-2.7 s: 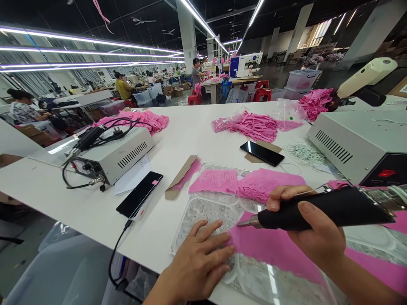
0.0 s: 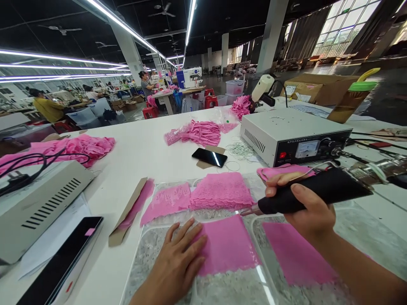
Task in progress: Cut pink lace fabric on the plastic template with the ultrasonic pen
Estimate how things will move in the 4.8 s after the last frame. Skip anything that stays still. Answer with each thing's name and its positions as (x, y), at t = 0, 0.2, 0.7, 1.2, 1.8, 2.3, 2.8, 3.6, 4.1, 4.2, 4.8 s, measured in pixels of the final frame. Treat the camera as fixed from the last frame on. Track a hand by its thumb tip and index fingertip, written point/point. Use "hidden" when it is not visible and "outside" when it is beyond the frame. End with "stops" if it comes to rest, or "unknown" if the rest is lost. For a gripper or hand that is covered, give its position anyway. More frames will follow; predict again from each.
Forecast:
black ultrasonic cutting pen: (321, 190) (322, 190) (312, 188) (336, 192) (347, 196) (342, 202) (376, 199) (384, 195) (381, 206) (383, 207) (401, 211)
left hand: (198, 255)/(208, 238) (198, 254)/(207, 237) (197, 252)/(207, 237) (218, 282)/(225, 262) (219, 289)/(228, 270) (218, 288)/(228, 269) (244, 299)/(248, 276) outside/(294, 280) outside/(296, 286) outside/(296, 287) outside/(299, 291)
right hand: (292, 184)/(284, 186) (294, 186)/(287, 187) (285, 185)/(280, 186) (306, 192)/(295, 192) (315, 196)/(303, 196) (313, 203)/(300, 203) (349, 193)/(331, 192) (346, 193)/(332, 193) (361, 203)/(340, 202) (360, 204)/(339, 202) (382, 210)/(353, 208)

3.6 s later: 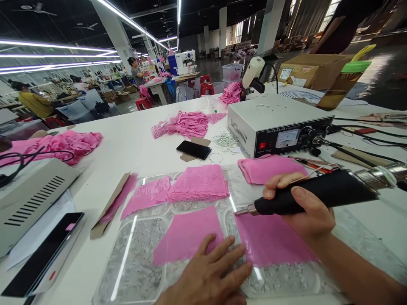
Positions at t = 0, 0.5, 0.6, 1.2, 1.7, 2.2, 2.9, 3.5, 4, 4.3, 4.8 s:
black ultrasonic cutting pen: (324, 190) (321, 200) (322, 200) (333, 205) (348, 202) (363, 197) (397, 197) (404, 195) outside outside outside
left hand: (247, 297)/(251, 265) (245, 303)/(252, 270) (246, 303)/(252, 271) outside/(254, 274) (247, 303)/(254, 271) (241, 248)/(247, 227) (238, 248)/(247, 226) (238, 245)/(247, 225) stops
right hand: (293, 188)/(283, 188) (305, 197)/(290, 196) (304, 198)/(289, 196) (317, 204)/(297, 202) (326, 200)/(306, 199) (334, 192)/(319, 189) (364, 190)/(345, 186) (362, 188)/(348, 187) (403, 193)/(384, 187) (398, 190)/(377, 186) outside

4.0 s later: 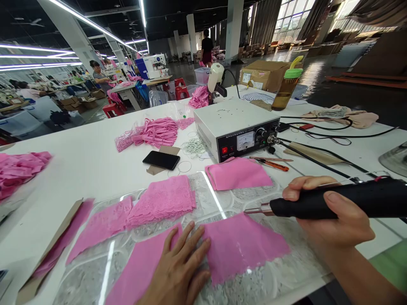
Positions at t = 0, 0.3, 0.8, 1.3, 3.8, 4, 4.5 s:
black ultrasonic cutting pen: (347, 201) (345, 201) (375, 204) (368, 203) (393, 222) hidden hidden
pink fabric panel with lace backing: (240, 247) (240, 247) (240, 247) (240, 247) (224, 223) (226, 225) (234, 231)
left hand: (203, 265)/(211, 241) (203, 264)/(211, 241) (203, 263)/(210, 239) (202, 262)/(209, 239) (281, 247)/(277, 238) unknown
right hand: (322, 196)/(309, 191) (318, 194)/(304, 192) (348, 197)/(326, 193) (345, 197)/(326, 195) (388, 208)/(362, 194) unknown

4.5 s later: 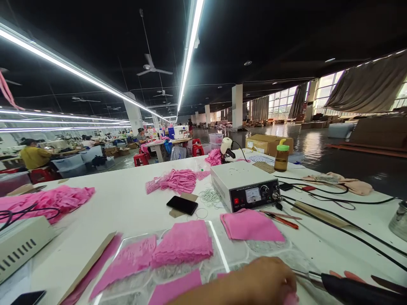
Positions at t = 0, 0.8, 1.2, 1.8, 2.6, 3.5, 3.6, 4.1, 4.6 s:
pink fabric panel with lace backing: (176, 287) (176, 287) (176, 287) outside (133, 246) hidden hidden hidden hidden
pink fabric panel with lace backing: (254, 288) (194, 301) (189, 283) outside (140, 240) (121, 270) stops
left hand: (286, 293)/(293, 298) (163, 288)/(161, 296) (153, 283)/(150, 289) outside (108, 243)/(111, 248) (166, 250)/(169, 253) (162, 249)/(166, 256) (162, 239)/(166, 243) (159, 239)/(161, 245)

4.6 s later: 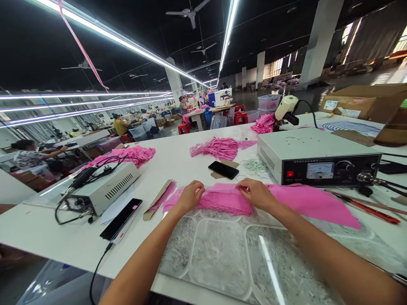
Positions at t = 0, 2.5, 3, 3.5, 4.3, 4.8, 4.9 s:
sheer pink lace piece: (223, 197) (227, 238) stops
sheer pink lace piece: hidden (227, 200) (227, 200) (227, 200) (215, 198) stops
left hand: (203, 188)/(204, 193) (192, 238)/(198, 226) (194, 226)/(198, 220) (200, 199)/(204, 199) (204, 200)/(207, 203) stops

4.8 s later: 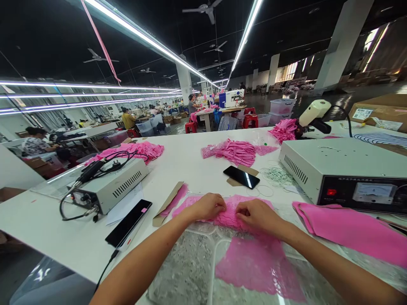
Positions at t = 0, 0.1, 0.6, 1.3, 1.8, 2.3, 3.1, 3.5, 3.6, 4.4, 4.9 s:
sheer pink lace piece: (233, 208) (233, 208) (232, 208) (241, 212) (300, 201) (362, 294) stops
plain pink fabric piece: (353, 230) (353, 230) (353, 230) (353, 230) (353, 230) (353, 230) (353, 230) (353, 230) (353, 230) (357, 221) (357, 221)
left hand: (223, 208)/(227, 214) (223, 209)/(227, 214) (222, 207)/(225, 213) (225, 204)/(226, 206) (278, 209)/(276, 210) outside outside/(264, 292) (307, 238)/(313, 230) (318, 237)/(323, 229) (314, 218)/(320, 228) (315, 217)/(322, 224)
right hand: (242, 215)/(240, 221) (241, 215)/(239, 221) (239, 215)/(239, 220) (246, 197)/(251, 206) (324, 197)/(324, 201) outside outside/(302, 290) (346, 243)/(340, 236) (346, 243)/(340, 237) (352, 237)/(348, 241) (347, 234)/(343, 240)

